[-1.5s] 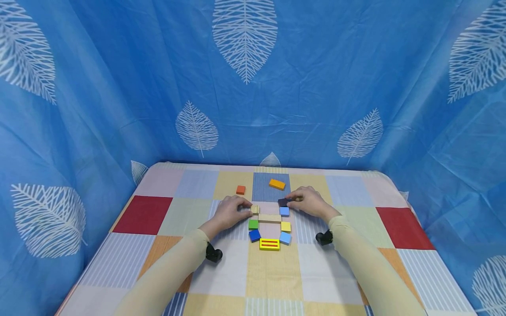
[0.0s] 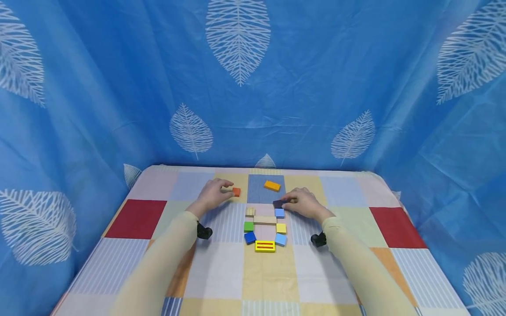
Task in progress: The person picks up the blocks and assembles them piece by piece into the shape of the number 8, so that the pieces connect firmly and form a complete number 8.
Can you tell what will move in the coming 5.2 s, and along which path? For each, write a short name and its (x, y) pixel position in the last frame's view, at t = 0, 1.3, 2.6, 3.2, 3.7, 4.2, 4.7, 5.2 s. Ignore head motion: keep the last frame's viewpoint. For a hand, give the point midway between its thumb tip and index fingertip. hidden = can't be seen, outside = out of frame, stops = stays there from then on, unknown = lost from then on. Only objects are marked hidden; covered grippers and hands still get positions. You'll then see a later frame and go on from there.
small red-orange block: (236, 191) (237, 192) (248, 198) (253, 201) stops
left hand: (235, 190) (234, 191) (247, 197) (252, 200) stops

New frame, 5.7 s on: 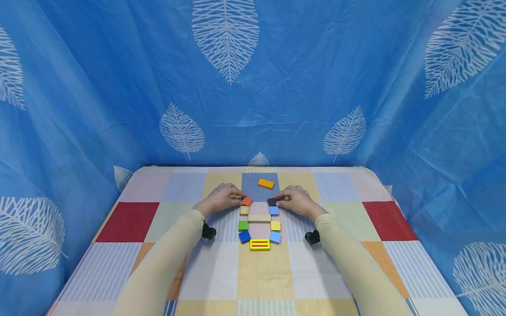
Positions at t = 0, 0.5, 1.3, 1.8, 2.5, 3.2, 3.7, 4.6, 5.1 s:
right hand: (277, 202) (277, 202) (277, 201) (277, 201) (278, 198) (276, 187) (274, 186) (273, 187) (270, 191)

